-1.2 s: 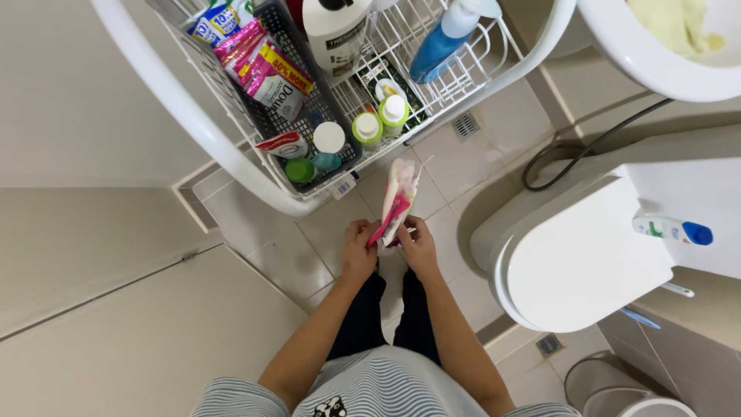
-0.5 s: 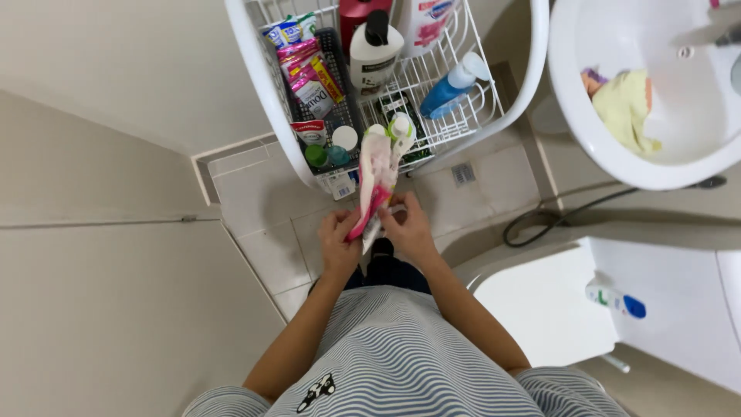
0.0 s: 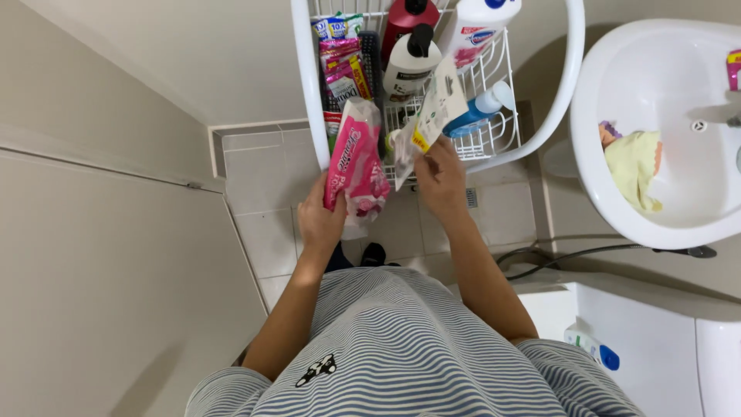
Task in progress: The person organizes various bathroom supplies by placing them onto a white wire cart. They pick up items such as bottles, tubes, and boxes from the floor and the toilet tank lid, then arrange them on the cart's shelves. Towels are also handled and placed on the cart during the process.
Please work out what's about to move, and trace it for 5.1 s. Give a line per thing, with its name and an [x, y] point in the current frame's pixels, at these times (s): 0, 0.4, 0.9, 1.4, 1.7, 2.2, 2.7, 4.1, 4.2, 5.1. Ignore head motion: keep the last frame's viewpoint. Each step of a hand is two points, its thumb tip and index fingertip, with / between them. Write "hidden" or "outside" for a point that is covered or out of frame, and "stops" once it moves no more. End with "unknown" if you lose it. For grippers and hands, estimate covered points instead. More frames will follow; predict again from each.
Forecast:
pink and white plastic tissue pack: [357, 164] [371, 164] [353, 148] [352, 146] [359, 148] [399, 151] [391, 198] [382, 220] [382, 219] [390, 213]
white and yellow carded package: [433, 114] [372, 23] [351, 15] [363, 47] [363, 43] [369, 62] stops
lime green bottle with white cap: [426, 128] [426, 128] [426, 128] [426, 128] [426, 128] [446, 137] [441, 148] [441, 144] [441, 139] [418, 137]
left hand: [341, 192]/[330, 171] [355, 180]/[355, 150] [360, 184]/[346, 148] [358, 185]/[346, 149] [355, 186]/[347, 146] [369, 197]/[379, 170] [360, 224]/[376, 200] [356, 222]/[364, 210] [356, 220]/[364, 209] [363, 217]/[371, 211]
right hand: [417, 154]/[417, 138] [373, 72]/[372, 52] [358, 47]/[359, 38] [363, 69]/[367, 67] [362, 71]/[364, 65] [452, 142]/[450, 132] [458, 149]/[467, 129] [471, 156]/[473, 131] [470, 155]/[469, 133] [417, 134]/[428, 123]

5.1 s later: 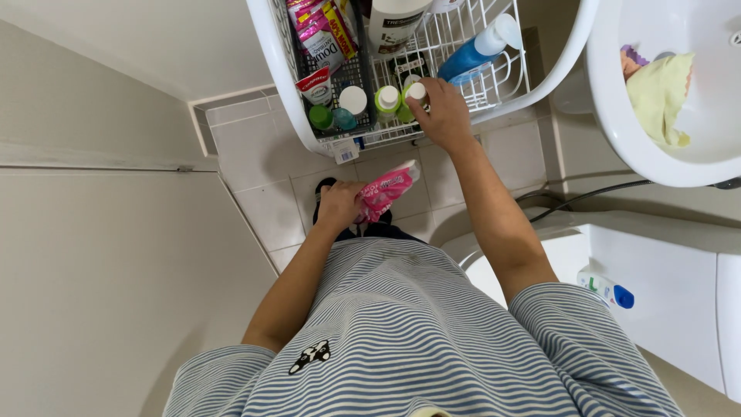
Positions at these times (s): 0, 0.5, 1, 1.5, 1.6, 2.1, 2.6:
pink and white plastic tissue pack: [388, 190] [392, 187] [397, 209] [392, 226] [390, 226] [399, 153] [422, 106]
left hand: [360, 197]/[368, 190] [363, 195]/[371, 185] [377, 214]/[382, 201] [362, 248]/[366, 240] [365, 249]/[369, 239] [387, 185]/[387, 176] [412, 122]/[412, 119]
right hand: [408, 101]/[420, 86] [444, 136]/[453, 110] [428, 204]/[432, 194] [417, 214]/[419, 209] [415, 211]/[417, 206] [428, 198]/[426, 194] [420, 158]/[427, 141]

